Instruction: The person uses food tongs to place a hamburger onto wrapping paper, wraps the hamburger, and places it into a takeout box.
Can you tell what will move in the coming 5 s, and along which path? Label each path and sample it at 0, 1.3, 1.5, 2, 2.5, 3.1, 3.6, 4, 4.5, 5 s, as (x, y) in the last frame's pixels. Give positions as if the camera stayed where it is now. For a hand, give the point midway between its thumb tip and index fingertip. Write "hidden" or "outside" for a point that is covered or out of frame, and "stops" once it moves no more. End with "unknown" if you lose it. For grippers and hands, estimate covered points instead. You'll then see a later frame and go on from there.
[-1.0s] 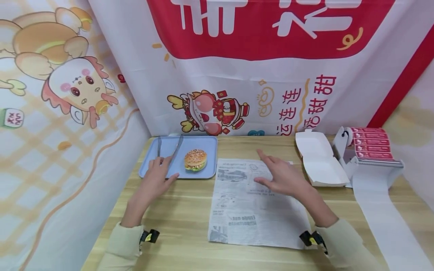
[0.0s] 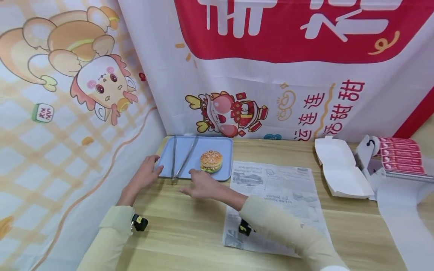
metal food tongs: (181, 158) (181, 152) (179, 153) (170, 141) (169, 140) (183, 151) (207, 156) (215, 159) (222, 161) (225, 166)
right hand: (182, 181) (180, 157) (179, 156) (168, 152) (174, 150) (193, 158) (214, 162) (223, 164) (229, 165) (232, 168)

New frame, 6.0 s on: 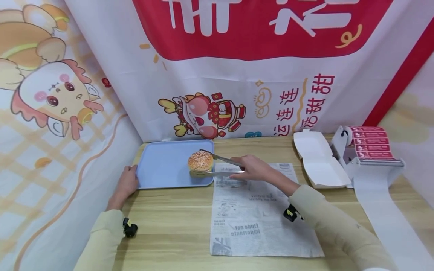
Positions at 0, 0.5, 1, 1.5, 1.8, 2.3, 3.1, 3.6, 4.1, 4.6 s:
metal food tongs: (218, 167) (231, 169) (246, 173) (263, 181) (270, 187) (278, 194) (280, 195) (281, 197) (287, 192) (264, 172)
sesame bun hamburger: (201, 163) (213, 164) (227, 167) (243, 173) (251, 180) (258, 188) (260, 189) stops
right hand: (226, 169) (239, 170) (253, 175) (270, 183) (279, 189) (288, 197) (288, 199) (289, 200) (295, 193) (272, 179)

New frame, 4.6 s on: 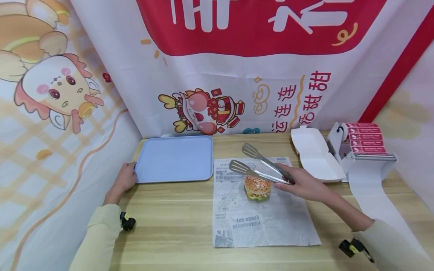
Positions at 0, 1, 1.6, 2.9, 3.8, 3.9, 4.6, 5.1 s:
metal food tongs: (262, 166) (204, 153) (182, 158) (182, 158) (187, 160) stops
sesame bun hamburger: (258, 187) (258, 187) (258, 187) (258, 187) (258, 187) (258, 187) (258, 187) (251, 179)
left hand: (132, 166) (132, 168) (132, 167) (133, 171) (190, 182) (194, 183) (213, 183) (220, 182)
right hand: (269, 173) (212, 161) (184, 168) (177, 164) (232, 143) (234, 144) (239, 160) (237, 155)

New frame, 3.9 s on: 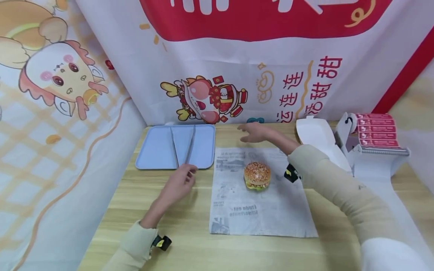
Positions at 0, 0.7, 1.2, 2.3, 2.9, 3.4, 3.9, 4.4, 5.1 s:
sesame bun hamburger: (257, 175) (257, 175) (250, 170) (242, 173) (242, 176) (242, 177) (242, 181) (242, 183) hidden
newsprint wrapping paper: (258, 190) (258, 189) (254, 185) (243, 190) (242, 192) (243, 193) (245, 195) (243, 196) (244, 182)
left hand: (193, 173) (212, 173) (220, 172) (206, 178) (204, 180) (235, 168) (241, 175) (242, 181) (239, 180)
right hand: (235, 135) (239, 151) (237, 146) (244, 150) (242, 153) (243, 157) (261, 181) (260, 213) (257, 191)

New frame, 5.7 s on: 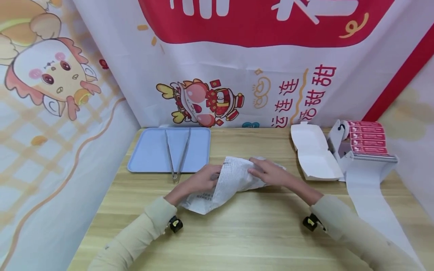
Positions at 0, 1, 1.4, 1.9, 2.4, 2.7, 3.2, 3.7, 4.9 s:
newsprint wrapping paper: (234, 181) (231, 184) (231, 183) (231, 183) (235, 185) (236, 184) (238, 186) (242, 199) (257, 197)
left hand: (226, 176) (199, 205) (197, 204) (207, 183) (236, 183) (237, 183) unknown
right hand: (244, 169) (244, 170) (246, 171) (244, 172) (249, 176) (267, 189) (274, 184) (270, 180) (250, 170)

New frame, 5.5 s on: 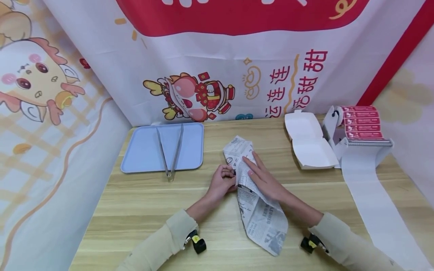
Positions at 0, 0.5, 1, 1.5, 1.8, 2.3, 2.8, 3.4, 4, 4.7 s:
left hand: (232, 174) (230, 171) (238, 173) (234, 164) (231, 162) (237, 164) (236, 162) (235, 155) (236, 145) (241, 141)
right hand: (242, 163) (240, 168) (240, 168) (250, 150) (246, 151) (251, 153) (255, 158) (254, 160) (246, 170) (240, 178)

